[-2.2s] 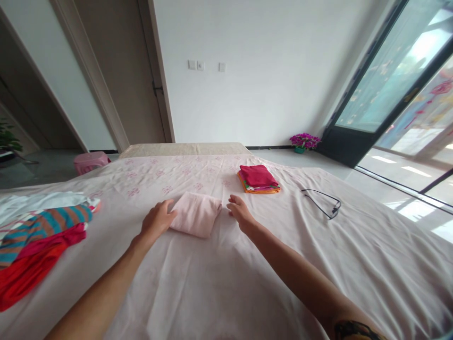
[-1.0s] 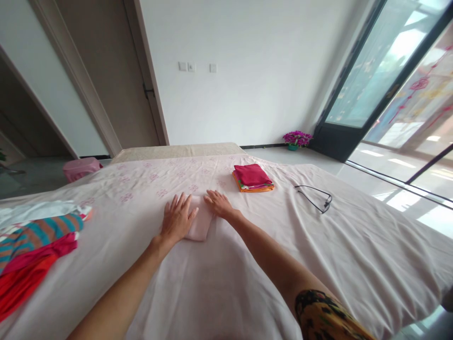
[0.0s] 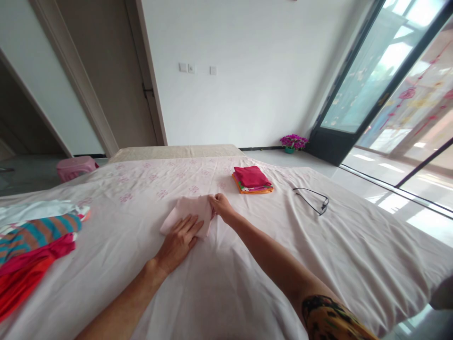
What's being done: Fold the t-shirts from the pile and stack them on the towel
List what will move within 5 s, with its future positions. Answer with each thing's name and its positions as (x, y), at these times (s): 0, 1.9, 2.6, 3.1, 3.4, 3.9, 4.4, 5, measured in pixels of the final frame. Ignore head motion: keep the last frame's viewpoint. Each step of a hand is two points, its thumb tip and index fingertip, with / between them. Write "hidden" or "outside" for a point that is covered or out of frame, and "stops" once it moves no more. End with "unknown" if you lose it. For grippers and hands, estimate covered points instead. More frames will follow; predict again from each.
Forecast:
light pink t-shirt: (189, 213) (252, 173) (252, 173) (248, 178) (248, 178) (252, 176) stops
left hand: (195, 236)/(202, 222) (185, 226)/(193, 217) (188, 226)/(194, 220) (189, 227)/(195, 224) stops
right hand: (209, 196)/(211, 202) (254, 176)/(257, 174) (261, 181)/(260, 177) (239, 172)/(237, 169) (241, 173)/(239, 169) (264, 179)/(259, 171) (266, 186)/(261, 178) (265, 184)/(261, 176)

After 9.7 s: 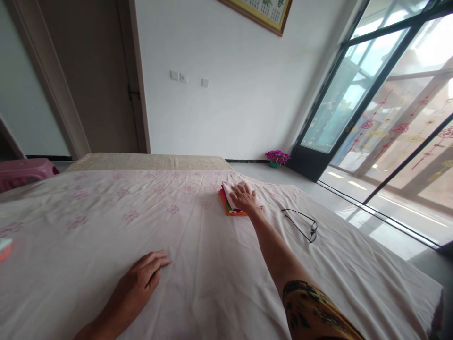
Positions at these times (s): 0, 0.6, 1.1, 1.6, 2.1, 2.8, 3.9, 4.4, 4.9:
white t-shirt with CHINA print: hidden outside outside (48, 253) (147, 243) (147, 243) (141, 244) (147, 224) (150, 259)
left hand: (158, 270)/(170, 264) (144, 267)/(161, 257) outside unknown
right hand: (231, 194)/(231, 187) (200, 222)/(200, 211) (191, 234)/(191, 223) (191, 233)/(190, 223) (197, 230)/(193, 225) (198, 234)/(193, 227) (173, 234)/(170, 236) (224, 196)/(222, 194) (215, 237)/(216, 226)

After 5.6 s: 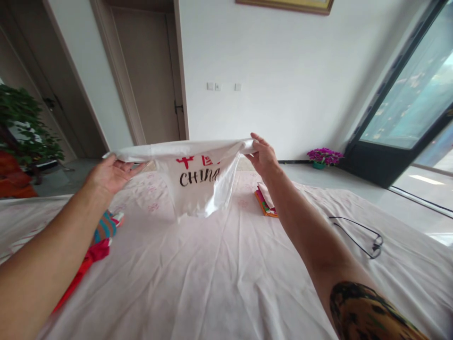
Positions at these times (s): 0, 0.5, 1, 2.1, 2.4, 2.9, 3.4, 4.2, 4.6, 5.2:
white t-shirt with CHINA print: (198, 178) (193, 228) (199, 221) (233, 255) (239, 236) (189, 244) (194, 168) (196, 222) (192, 231) (192, 231)
right hand: (250, 142)/(251, 135) (237, 241)/(232, 236) (242, 216)/(240, 206) (265, 287)/(257, 301) (282, 223)/(276, 222) (254, 203)/(255, 209) (255, 162)/(249, 158) (263, 243)/(255, 246) (255, 229)/(246, 228) (241, 213)/(242, 208)

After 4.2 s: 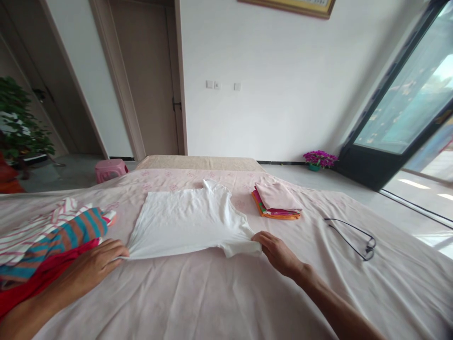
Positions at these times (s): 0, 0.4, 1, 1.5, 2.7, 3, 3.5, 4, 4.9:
white t-shirt with CHINA print: (191, 222) (187, 231) stops
right hand: (260, 245)/(252, 247) (251, 230)/(242, 229) (237, 213)/(239, 208) (217, 208)/(218, 198) (231, 227)/(227, 216) (263, 248)/(243, 240) (247, 257)/(236, 256) (249, 245)/(242, 247) (233, 241)/(227, 227)

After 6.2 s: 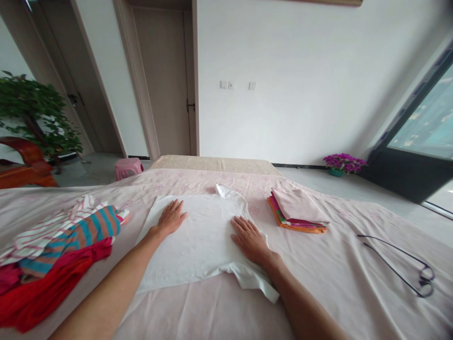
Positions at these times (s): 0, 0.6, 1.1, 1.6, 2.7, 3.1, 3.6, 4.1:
white t-shirt with CHINA print: (195, 236) (195, 236) (195, 236) (191, 241) (196, 245) stops
left hand: (185, 213)/(182, 202) (166, 205)/(158, 200) (232, 283)/(240, 280) (232, 252)/(237, 257) (230, 287)/(239, 290) (232, 303)/(247, 292) (263, 316)/(266, 296) (256, 291)/(262, 299)
right hand: (233, 237)/(231, 222) (234, 237)/(232, 222) (245, 239)/(238, 232) (273, 277)/(263, 275) (267, 280)/(266, 278) (285, 308)/(275, 310) (273, 264)/(262, 261) (263, 247)/(254, 237)

